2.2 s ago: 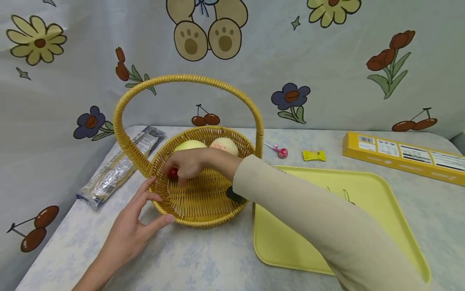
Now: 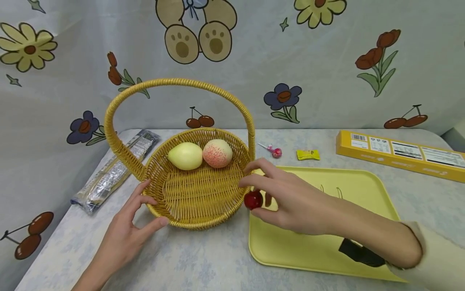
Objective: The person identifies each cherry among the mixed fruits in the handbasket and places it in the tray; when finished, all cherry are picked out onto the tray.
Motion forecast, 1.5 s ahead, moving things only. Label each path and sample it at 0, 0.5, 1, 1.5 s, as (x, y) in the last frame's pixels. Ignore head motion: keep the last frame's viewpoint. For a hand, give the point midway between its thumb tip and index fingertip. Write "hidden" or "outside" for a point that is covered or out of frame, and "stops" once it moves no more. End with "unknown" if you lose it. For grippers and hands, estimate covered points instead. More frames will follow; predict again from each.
red cherry: (253, 200) (320, 205) (334, 216) (332, 218)
right hand: (247, 201) (318, 213) (333, 225) (331, 226)

